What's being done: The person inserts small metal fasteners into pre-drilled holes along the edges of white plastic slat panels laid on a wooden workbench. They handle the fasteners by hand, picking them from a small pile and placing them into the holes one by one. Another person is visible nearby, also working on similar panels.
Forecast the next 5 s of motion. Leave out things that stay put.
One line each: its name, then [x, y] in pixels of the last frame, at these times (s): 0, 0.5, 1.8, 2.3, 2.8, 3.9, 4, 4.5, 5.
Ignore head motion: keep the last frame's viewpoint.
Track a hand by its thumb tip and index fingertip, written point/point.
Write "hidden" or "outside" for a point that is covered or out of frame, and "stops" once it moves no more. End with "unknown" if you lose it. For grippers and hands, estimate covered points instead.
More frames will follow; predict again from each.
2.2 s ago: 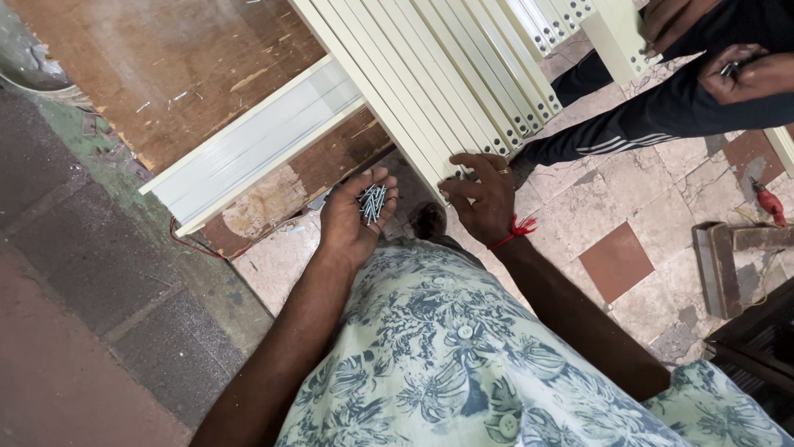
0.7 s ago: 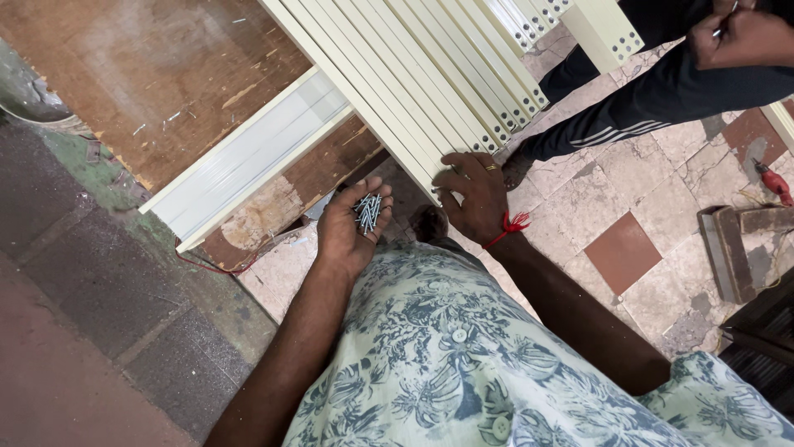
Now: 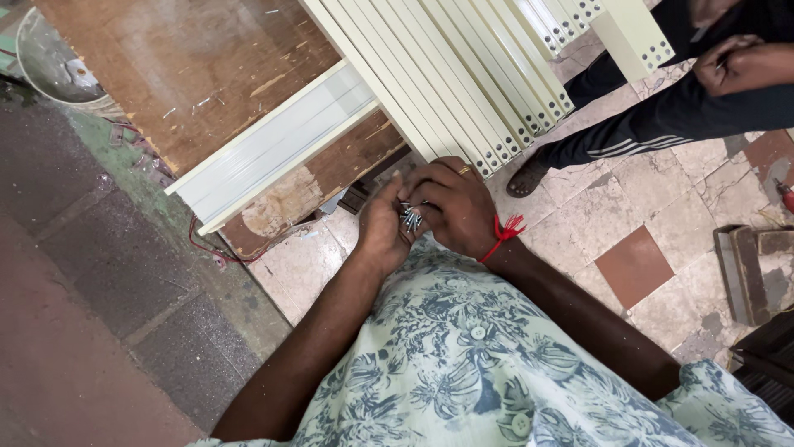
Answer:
handful of silver screws: [409, 217] [416, 218] [377, 204] [367, 195] hidden [208, 91] stops
bundle of white slats marked 8: [372, 77] [372, 77] [372, 77] [372, 77] [372, 77] outside outside [302, 14] [345, 187]
left hand: [397, 171]/[415, 180] [432, 187]/[432, 184] [371, 177]/[385, 178] [365, 170]/[371, 168] [231, 76]/[213, 63] [336, 201]/[314, 171] [355, 187]/[338, 154] [359, 137]/[390, 89] [294, 175]/[318, 141]
right hand: [421, 208]/[415, 199] [448, 189]/[446, 178] [460, 201]/[460, 195] [471, 203]/[470, 197] [510, 211]/[510, 201] [430, 187]/[449, 143] [429, 189]/[446, 137] [464, 217]/[478, 177] [594, 265]/[602, 229]

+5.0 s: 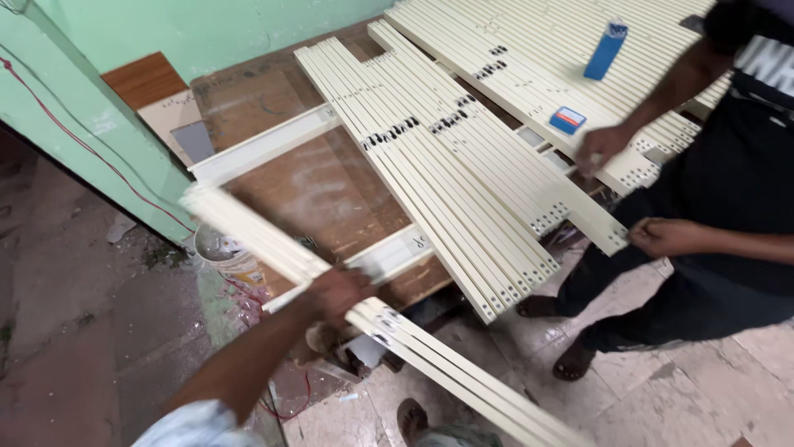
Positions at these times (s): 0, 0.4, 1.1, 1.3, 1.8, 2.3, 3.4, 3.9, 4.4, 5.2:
bundle of white slats marked 8: [382, 323] outside [286, 182] [312, 202] [292, 184] [284, 179] stops
bundle of white slats marked 7: [373, 140] [373, 140] [373, 140] [373, 140] [373, 140] [380, 144] [394, 241] [381, 212] [270, 184] [361, 219]
single white slat: hidden hidden hidden hidden hidden hidden [422, 204] [387, 168] stops
left hand: [345, 320]/[369, 294] outside/[181, 425] [332, 206]/[300, 218] [361, 226]/[326, 229] [365, 252]/[326, 229] [320, 374]/[304, 349] [383, 255]/[415, 240] [377, 238]/[407, 224] [281, 211]/[280, 175] [308, 129]/[297, 136]
right hand: outside/[664, 417] [531, 326]/[531, 289] [370, 394]/[367, 352] [411, 373]/[421, 327] [403, 355]/[410, 301] [480, 294]/[504, 268] [643, 427]/[674, 434] [538, 398]/[562, 367] [473, 346]/[485, 309] [406, 373]/[420, 334]

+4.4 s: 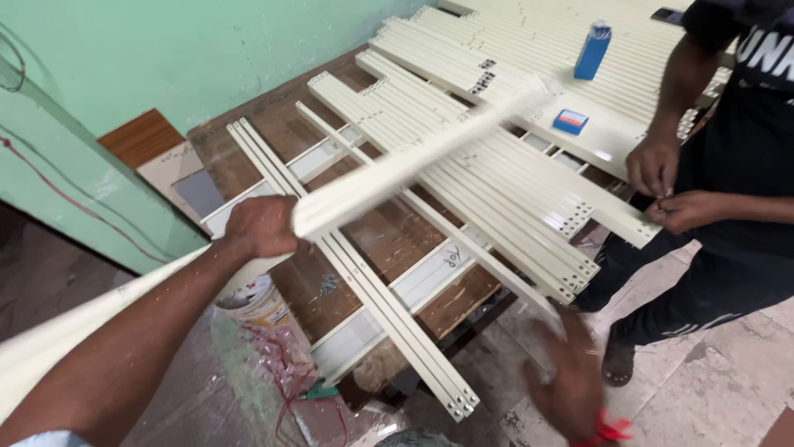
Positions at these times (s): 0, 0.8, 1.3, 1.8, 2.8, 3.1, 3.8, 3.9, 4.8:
bundle of white slats marked 7: [285, 223] [383, 245] [369, 227] [348, 206] [353, 194] stops
single white slat: [407, 196] [407, 196] [407, 196] [407, 196] [407, 196] [402, 188] [380, 174] [380, 174] [367, 168]
left hand: [306, 250]/[298, 214] [321, 164]/[309, 173] [342, 137]/[331, 144] [361, 187]/[330, 197] [382, 326]/[365, 305] [372, 355]/[362, 337] [309, 377]/[305, 359] [296, 381]/[292, 366] [315, 421]/[310, 406]
right hand: [525, 360]/[533, 320] [458, 399]/[462, 355] [458, 419]/[482, 341] [525, 440]/[525, 368] [494, 368]/[499, 319] [552, 326]/[562, 301] [580, 331]/[590, 321] [564, 345]/[576, 336] [510, 336]/[535, 319]

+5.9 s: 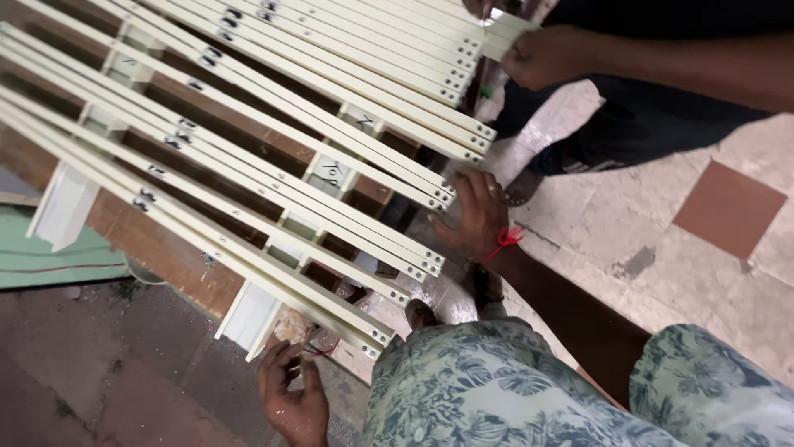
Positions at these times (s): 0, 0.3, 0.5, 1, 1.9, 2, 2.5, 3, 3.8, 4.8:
bundle of white slats marked 5: [206, 65] [213, 71] [258, 93] [399, 179] [143, 349] [137, 281] outside [245, 98] [212, 73] [212, 73]
bundle of white slats marked 2: [230, 22] [230, 22] [230, 22] [230, 22] [230, 22] [230, 22] [230, 22] [230, 22] [329, 73] [267, 52]
left hand: [309, 359]/[299, 343] [374, 292]/[369, 275] [424, 247]/[426, 216] [382, 188]/[405, 153] [160, 373]/[129, 352] [153, 302]/[133, 285] outside [285, 80]/[279, 109] [349, 284]/[333, 272] [421, 247]/[415, 221]
right hand: [438, 213]/[454, 182] [431, 205]/[438, 171] [486, 229]/[490, 195] [618, 325]/[634, 286] [357, 295]/[340, 275] [355, 333]/[336, 314] [418, 287]/[400, 221] [491, 218]/[480, 151] [483, 181]/[499, 123] [513, 219]/[526, 183]

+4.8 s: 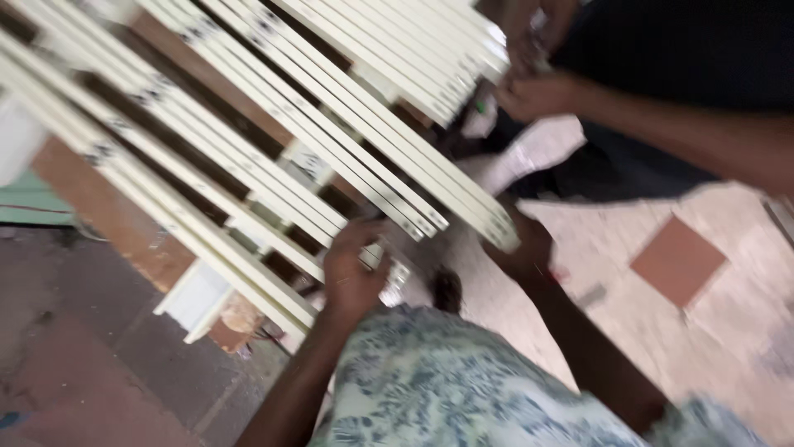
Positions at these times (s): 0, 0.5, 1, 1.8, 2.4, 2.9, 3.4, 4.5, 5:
bundle of white slats marked 8: [103, 148] [103, 148] [103, 148] [103, 148] [103, 148] [103, 148] [103, 148] [151, 108] [145, 94]
bundle of white slats marked 5: [198, 30] [198, 30] [198, 30] [198, 30] [198, 30] [198, 30] [198, 30] [200, 42] [192, 46]
bundle of white slats marked 2: [263, 25] [369, 121] [378, 125] [73, 281] outside [270, 8] [282, 30] [232, 21] [221, 39]
left hand: [386, 252]/[385, 226] [362, 135]/[394, 103] [342, 130]/[377, 87] [105, 333]/[56, 313] outside [324, 14]/[257, 42] [337, 25]/[272, 34] [279, 171]/[234, 168] [241, 241]/[188, 234]
right hand: [480, 239]/[499, 206] [569, 304]/[585, 274] unknown

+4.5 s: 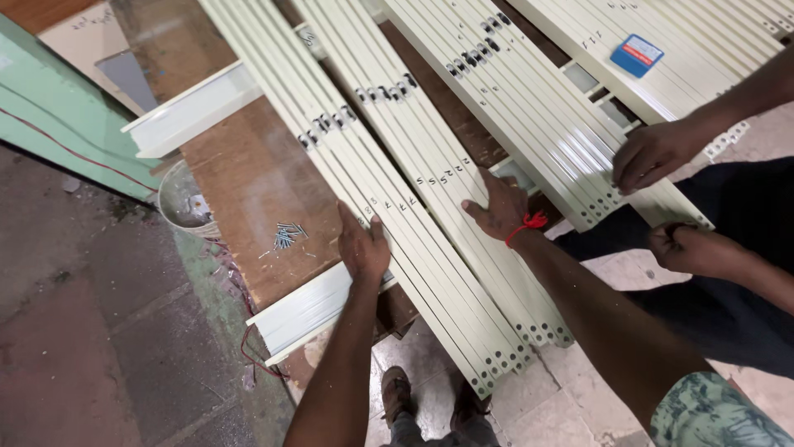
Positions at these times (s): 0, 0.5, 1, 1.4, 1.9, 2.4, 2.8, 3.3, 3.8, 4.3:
handful of silver screws: [288, 235] [288, 235] [288, 235] [288, 235] [288, 235] [288, 235] [290, 251] [292, 270] [294, 288] [281, 321]
bundle of white slats marked 2: [401, 86] [386, 97] [396, 84] [402, 77] stops
left hand: [376, 218]/[334, 202] [329, 275]/[282, 253] [294, 349]/[262, 303] [298, 348]/[270, 301] [314, 276]/[289, 241] [290, 264]/[271, 255] outside/[268, 441] outside/[278, 440] [311, 271]/[330, 264] [307, 292]/[313, 290]
right hand: [457, 204]/[479, 162] [563, 316]/[609, 292] [511, 324]/[560, 315] [506, 357]/[548, 343] [517, 342]/[561, 330] [396, 323]/[402, 293] [328, 224]/[331, 201] [350, 212]/[350, 203] [333, 269]/[331, 262] [333, 223]/[364, 210]

